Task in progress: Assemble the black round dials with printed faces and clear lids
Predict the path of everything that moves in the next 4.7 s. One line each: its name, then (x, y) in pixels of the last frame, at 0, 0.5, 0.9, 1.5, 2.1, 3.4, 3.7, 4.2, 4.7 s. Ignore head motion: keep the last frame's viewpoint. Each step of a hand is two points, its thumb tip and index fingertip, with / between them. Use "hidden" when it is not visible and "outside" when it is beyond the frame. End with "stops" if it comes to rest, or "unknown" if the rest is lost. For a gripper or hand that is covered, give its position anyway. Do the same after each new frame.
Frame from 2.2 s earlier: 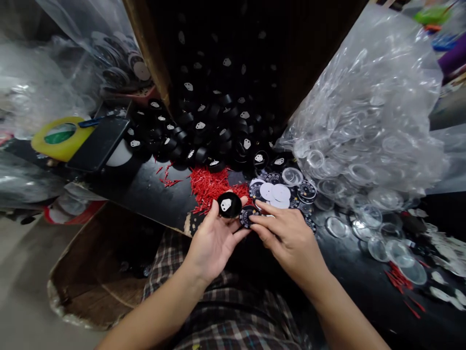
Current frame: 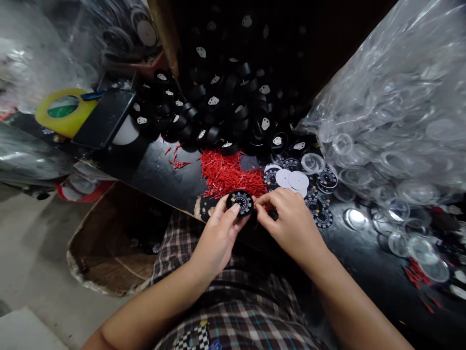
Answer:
black round casing: (240, 204) (249, 201) (251, 205) (250, 206) (265, 204) (268, 211) (275, 213) (276, 214) (266, 209)
black printed dial face: (240, 204) (250, 201) (255, 207) (254, 208) (268, 207) (269, 210) (275, 212) (276, 213) (267, 209)
red needle: (256, 200) (254, 208) (255, 209) (255, 208) (269, 208) (269, 211) (272, 212) (275, 215) (266, 209)
clear plastic lid: hidden hidden hidden hidden hidden (270, 209) (277, 212) (279, 213) (290, 211)
left hand: (238, 204)/(241, 196) (248, 203)/(247, 191) (256, 212)/(255, 201) (258, 215)/(258, 196) (263, 210)/(261, 191) (271, 208)/(276, 197) (268, 207)/(277, 202) (272, 209)/(280, 199) (266, 207)/(270, 198)
right hand: (257, 205)/(258, 208) (261, 211)/(259, 216) (263, 213)/(262, 222) (264, 216)/(263, 220) (298, 198)/(294, 201) (284, 207)/(270, 191) (290, 205)/(275, 192) (288, 218)/(282, 193) (305, 209)/(297, 193)

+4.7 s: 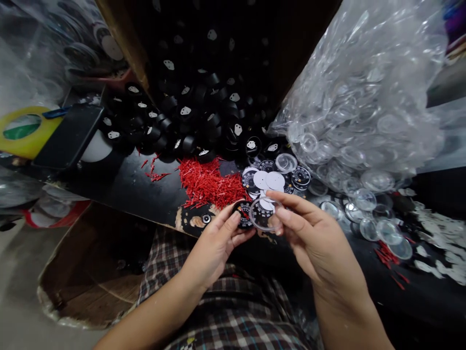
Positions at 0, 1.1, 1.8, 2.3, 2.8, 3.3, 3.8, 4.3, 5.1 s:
black round casing: (244, 214) (253, 209) (259, 214) (301, 201) (267, 217) (220, 233) hidden hidden hidden
black printed dial face: (245, 214) (254, 208) (260, 214) (302, 201) (268, 218) hidden hidden hidden hidden
red needle: (244, 214) (253, 208) (258, 214) (300, 202) hidden hidden hidden hidden hidden
clear plastic lid: (330, 210) (330, 210) (333, 204) (340, 204) (267, 212) (224, 236) hidden hidden hidden
black round casing: (252, 146) (252, 146) (252, 146) (252, 146) (252, 146) (252, 146) (251, 148) (254, 171) (253, 206)
left hand: (242, 212)/(248, 202) (250, 200)/(255, 201) (255, 205)/(259, 202) (292, 195)/(300, 188) (276, 220)/(274, 200) (217, 243)/(218, 222) (185, 226)/(192, 214) (223, 188)/(230, 180) (236, 195)/(245, 189)
right hand: (276, 210)/(269, 195) (338, 299)/(328, 300) (333, 212)/(328, 192) (367, 190)/(327, 186) (279, 213)/(268, 194) (246, 204)/(245, 220) (248, 159)/(249, 137) (253, 181)/(259, 154) (254, 219)/(256, 185)

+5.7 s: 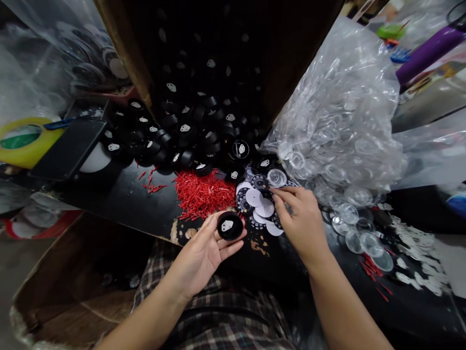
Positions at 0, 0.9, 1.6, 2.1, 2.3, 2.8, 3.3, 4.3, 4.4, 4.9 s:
black round casing: (229, 227) (233, 226) (214, 235) (211, 227) (215, 222) (231, 219) (231, 222) (230, 223) (232, 222) (233, 220)
black printed dial face: (268, 192) (238, 229) (215, 235) (210, 227) (215, 223) (232, 220) (234, 224) (233, 224) (236, 225) (237, 221)
red needle: hidden hidden (243, 226) (228, 226) (234, 227) (233, 227) (235, 227) (233, 223) (234, 223) (238, 222)
left hand: (219, 216)/(231, 213) (231, 228)/(235, 212) (218, 238)/(221, 225) (212, 227)/(216, 219) (215, 224)/(223, 219) (231, 224)/(232, 208) (235, 231)/(235, 215) (235, 235)/(236, 211) (233, 232)/(235, 211) (234, 227)/(235, 208)
right hand: (271, 199)/(267, 192) (240, 221)/(244, 221) (246, 233)/(242, 232) (233, 225)/(233, 228) (237, 231)/(237, 231) (238, 231)/(238, 237) (241, 233)/(241, 241) (242, 231)/(238, 230) (240, 229)/(238, 232) (281, 195)/(277, 194)

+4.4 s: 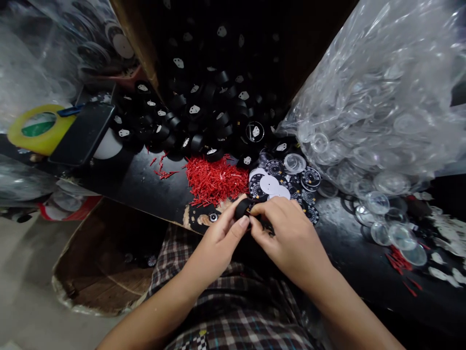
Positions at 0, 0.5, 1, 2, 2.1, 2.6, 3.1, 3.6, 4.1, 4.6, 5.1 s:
black round casing: (245, 209) (247, 207) (252, 208) (185, 238) (145, 237) hidden hidden hidden hidden hidden hidden
clear plastic lid: hidden hidden (311, 153) (187, 243) hidden hidden hidden hidden hidden hidden hidden
black round casing: (248, 160) (248, 160) (248, 160) (248, 160) (245, 161) (230, 202) (232, 209) (230, 206) (246, 210) (251, 231) (224, 219)
black printed dial face: hidden hidden hidden hidden hidden (266, 182) (274, 184) (255, 199) (252, 214) (252, 235) (223, 219)
left hand: (247, 219)/(248, 197) (247, 213)/(247, 195) (247, 205)/(252, 194) (188, 236)/(190, 219) (155, 238)/(151, 220) (221, 204)/(228, 193) (220, 199)/(236, 196) (219, 202)/(228, 189) (246, 216)/(246, 196) (252, 237)/(255, 222) (226, 222)/(225, 211)
right hand: (254, 215)/(251, 219) (300, 180)/(294, 179) (311, 163)/(304, 154) (236, 190)/(235, 192) (245, 174)/(244, 162) (233, 209)/(235, 179) (272, 187)/(273, 181) (262, 202)/(259, 190) (255, 204)/(259, 204) (260, 234)/(258, 222) (254, 209)/(256, 212)

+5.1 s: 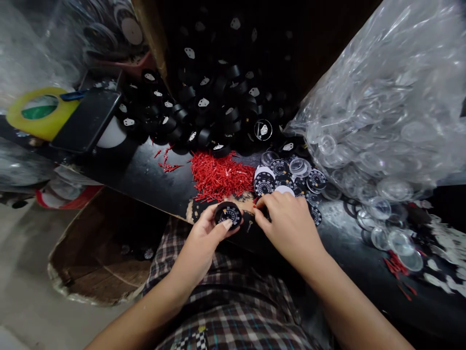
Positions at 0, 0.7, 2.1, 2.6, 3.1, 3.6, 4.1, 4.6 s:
black round casing: (228, 216) (235, 209) (255, 204) (252, 207) (241, 203) (240, 214) (235, 200) (255, 206)
black printed dial face: (229, 216) (236, 209) (258, 205) (254, 208) (242, 203) (242, 215) (236, 200) (258, 209)
red needle: (255, 206) (252, 208) (361, 306) hidden hidden hidden hidden hidden
left hand: (231, 219)/(230, 207) (235, 210)/(235, 198) (249, 205)/(251, 198) (247, 206)/(245, 195) (239, 205)/(239, 193) (238, 216)/(240, 204) (237, 203)/(234, 187) (257, 217)/(256, 203)
right hand: (258, 208)/(260, 211) (254, 214)/(256, 217) (372, 314)/(377, 332) (403, 280)/(388, 289) (280, 274)/(261, 265) (258, 212)/(258, 215) (264, 211)/(263, 218) (263, 216)/(263, 224)

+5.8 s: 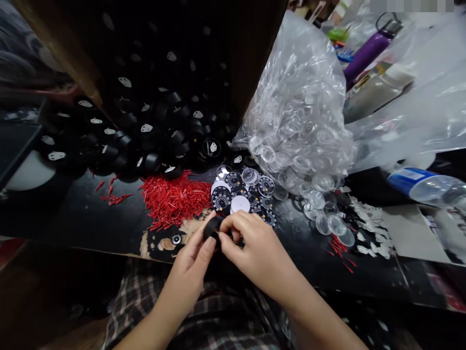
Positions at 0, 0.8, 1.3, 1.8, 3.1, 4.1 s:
black round casing: (215, 229) (216, 222) (215, 220) (217, 225) (189, 256) (165, 207)
clear plastic lid: (250, 176) (247, 178) (228, 217) (219, 225) (194, 258) (170, 214)
left hand: (213, 237)/(215, 217) (207, 218)/(218, 211) (206, 217)/(216, 214) (205, 219)/(216, 217) (200, 269)/(204, 242) (150, 208)/(159, 192)
right hand: (223, 233)/(222, 241) (253, 181)/(251, 174) (232, 212)/(224, 200) (230, 218)/(221, 208) (177, 246)/(195, 253) (190, 223)/(187, 201)

